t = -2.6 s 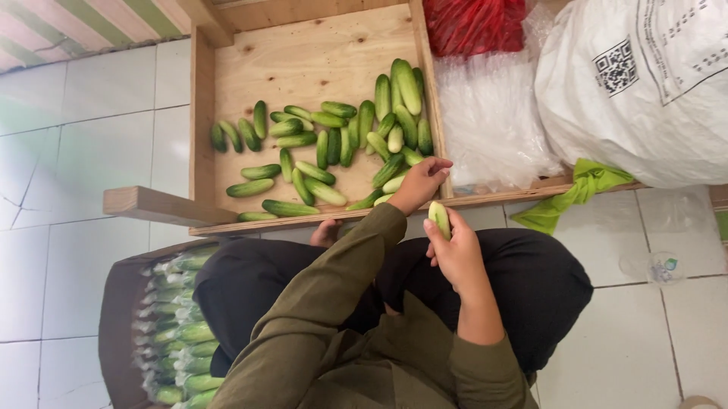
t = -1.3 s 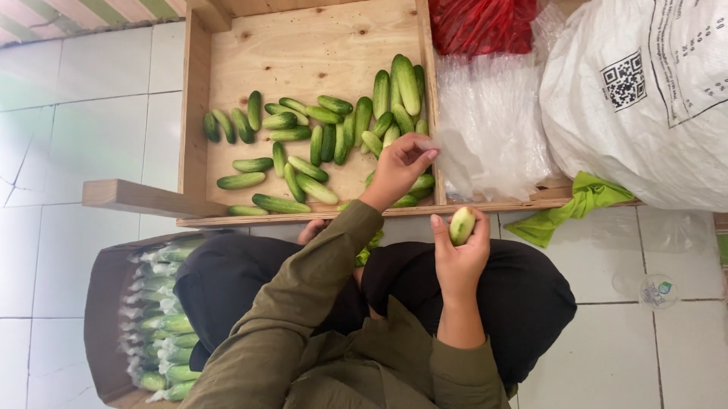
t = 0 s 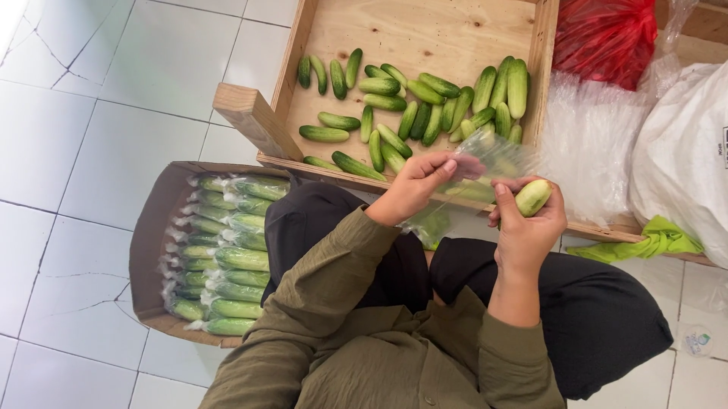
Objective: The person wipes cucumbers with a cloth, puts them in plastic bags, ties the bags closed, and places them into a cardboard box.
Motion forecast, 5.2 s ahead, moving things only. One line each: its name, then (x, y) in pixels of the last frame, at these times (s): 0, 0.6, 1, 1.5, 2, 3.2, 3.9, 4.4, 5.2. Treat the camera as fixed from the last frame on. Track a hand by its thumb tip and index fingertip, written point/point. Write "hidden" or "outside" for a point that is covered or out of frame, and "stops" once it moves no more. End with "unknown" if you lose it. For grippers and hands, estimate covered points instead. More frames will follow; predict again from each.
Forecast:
pale green cucumber: (531, 199) (538, 194) (535, 202) (493, 179) (453, 184) (429, 181) (426, 177) (424, 180) (420, 180)
clear plastic bag: (478, 173) (481, 169) (475, 167) (469, 183) (465, 187) (424, 115) (413, 114) (421, 114) (415, 119)
left hand: (457, 159)/(480, 158) (470, 174)/(465, 160) (465, 179)/(463, 166) (471, 192)/(476, 169) (466, 193)/(467, 180) (436, 136)/(458, 146) (423, 129)/(445, 132) (432, 136)/(445, 134) (426, 133)/(439, 141)
right hand: (501, 183)/(518, 183) (528, 198)/(561, 160) (519, 202)/(546, 195) (489, 182)/(515, 163) (450, 186)/(466, 171) (471, 185)/(486, 168) (471, 189)/(470, 182) (444, 195)/(444, 189) (429, 197)/(431, 184)

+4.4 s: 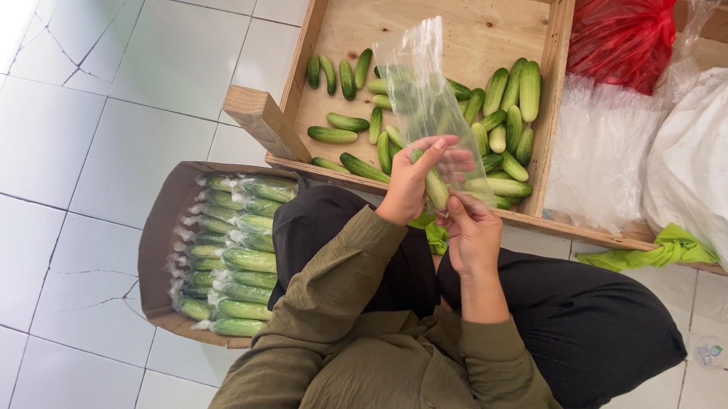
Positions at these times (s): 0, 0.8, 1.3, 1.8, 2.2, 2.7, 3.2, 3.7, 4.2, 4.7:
pale green cucumber: (432, 184) (429, 184) (429, 179) (430, 189) (426, 188) (429, 190) (424, 207) (420, 238) stops
clear plastic bag: (430, 117) (424, 122) (421, 118) (415, 120) (403, 119) (407, 124) (433, 135) (484, 194) (477, 200) (478, 192)
left hand: (442, 140)/(455, 137) (435, 136)/(448, 144) (434, 138)/(444, 147) (437, 141)/(441, 142) (425, 132)/(427, 134) (434, 135)/(440, 133) (444, 141)/(446, 161) (487, 215)/(473, 226) (486, 218)/(465, 226) (481, 200)/(446, 214)
right hand: (452, 198)/(452, 192) (437, 201)/(440, 189) (435, 202)/(442, 191) (447, 201)/(448, 189) (419, 207)/(439, 185) (439, 206)/(443, 187) (443, 207)/(438, 199) (497, 176)/(504, 180) (532, 155)/(529, 158) (545, 165)/(552, 145)

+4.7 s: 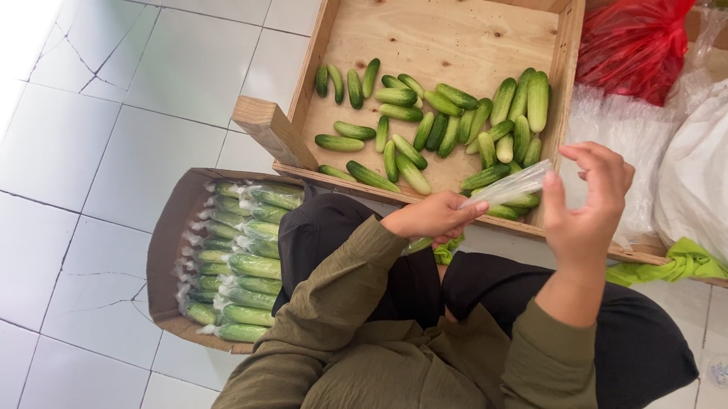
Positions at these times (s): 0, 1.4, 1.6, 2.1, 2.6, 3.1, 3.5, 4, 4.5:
pale green cucumber: (420, 243) (454, 216) (485, 241) (478, 230) (471, 218) (464, 205) (479, 224) (475, 215) (455, 219)
clear plastic bag: (483, 199) (469, 197) (486, 226) (462, 180) (457, 178) (466, 195) (479, 213) (478, 204) (463, 209)
left hand: (487, 207)/(451, 220) (475, 203)/(474, 197) (487, 203)/(490, 198) (468, 182)/(460, 171) (457, 180)/(451, 169) (477, 186)/(475, 174) (483, 206)/(482, 188) (484, 201)/(482, 192) (480, 191)/(484, 186)
right hand: (551, 172)/(559, 152) (542, 189)/(530, 183) (522, 177)/(515, 170) (443, 186)/(440, 182) (447, 190)/(446, 186) (476, 187)/(479, 185) (492, 193)/(514, 184) (498, 188)/(504, 175) (484, 188)/(484, 186)

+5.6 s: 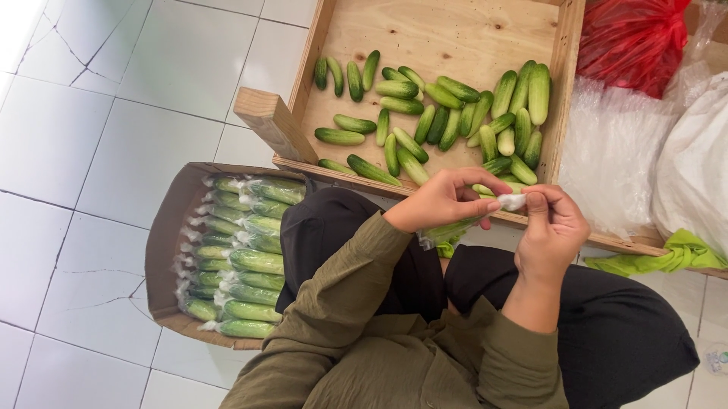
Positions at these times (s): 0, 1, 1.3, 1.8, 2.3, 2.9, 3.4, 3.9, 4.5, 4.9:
pale green cucumber: (445, 231) (377, 216) (250, 263) (181, 309) (182, 312) (209, 305) (205, 311) stops
clear plastic bag: (457, 223) (376, 206) (245, 258) (179, 306) (179, 309) (206, 303) (202, 309) stops
lime green cloth: (447, 244) (447, 244) (447, 244) (447, 244) (447, 244) (447, 244) (447, 244) (446, 238) (445, 231) (434, 233)
left hand: (498, 205)/(510, 190) (368, 180)/(366, 159) (224, 237)/(208, 216) (166, 301)/(150, 293) (166, 301)/(151, 293) (209, 304)/(198, 309) (198, 305)/(192, 299) (289, 224)/(291, 220) (404, 149)/(401, 155) (399, 155)/(394, 158)
right hand: (533, 187)/(526, 193) (374, 242)/(371, 203) (263, 282)/(272, 258) (207, 322)/(200, 316) (212, 343)/(198, 322) (216, 340)/(215, 321) (215, 327)/(207, 316) (393, 213)/(384, 211) (442, 248)/(439, 228) (441, 246)/(438, 240)

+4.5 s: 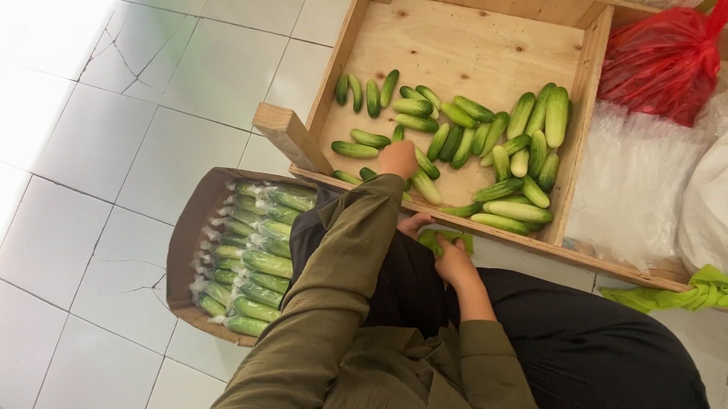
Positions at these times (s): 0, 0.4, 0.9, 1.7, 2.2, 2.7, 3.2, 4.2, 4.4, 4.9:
pale green cucumber: hidden hidden hidden (482, 210) (486, 209) (483, 197) (470, 179) (475, 181) (473, 206) (463, 177)
lime green cloth: (446, 240) (436, 241) (436, 238) (496, 208) (489, 223) (499, 215) (472, 186) (471, 190) (473, 216) (471, 177)
left hand: (410, 157)/(407, 163) (406, 163)/(402, 167) (410, 159)/(403, 163) (486, 199)/(505, 208) (499, 199)/(499, 204) (482, 170)/(506, 177) (460, 159)/(475, 154) (473, 157)/(481, 165) (493, 170)/(500, 180) (457, 157)/(467, 160)
right hand: (440, 257)/(440, 236) (441, 255)/(439, 249) (442, 248)/(442, 243) (496, 204)/(507, 181) (527, 186)/(511, 206) (546, 181)/(508, 193) (466, 197)/(491, 162) (471, 187)/(497, 158) (502, 173)/(497, 171) (458, 185)/(484, 157)

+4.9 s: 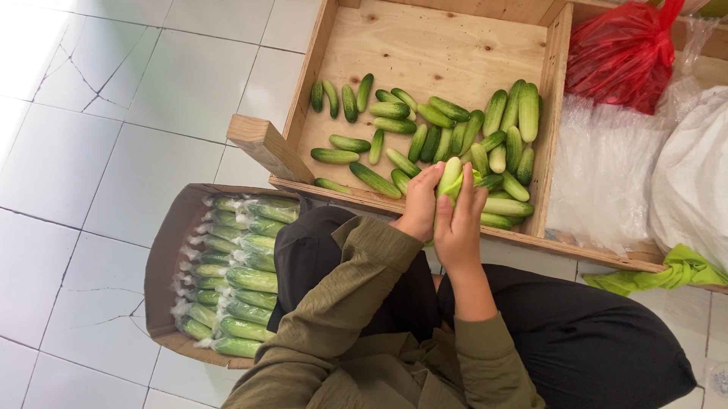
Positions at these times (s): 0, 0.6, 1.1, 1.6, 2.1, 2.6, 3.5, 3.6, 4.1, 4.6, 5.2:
pale green cucumber: (448, 184) (462, 212) (455, 203) (458, 202) (458, 200) (462, 205) (458, 208) (454, 206) (448, 200) (435, 174) (448, 187)
lime green cloth: (460, 186) (470, 213) (464, 195) (473, 185) (469, 189) (479, 184) (483, 176) (481, 173) (459, 196) (440, 208) (461, 196)
left hand: (441, 164)/(451, 167) (471, 177)/(470, 190) (464, 166)/(472, 175) (465, 170)/(472, 175) (463, 167)/(471, 163) (468, 170)/(475, 170) (468, 169)/(470, 175) (461, 165)/(464, 173) (453, 155)/(460, 169) (424, 148)/(443, 151) (442, 156)/(459, 158)
right hand: (446, 195)/(470, 165) (499, 168)/(481, 173) (467, 187)/(485, 164) (483, 177)/(488, 158) (471, 189)/(500, 158) (492, 182)/(490, 177) (482, 179)/(486, 165) (476, 178)/(480, 165) (458, 194)/(460, 185) (441, 209)/(442, 199) (464, 192)/(462, 186)

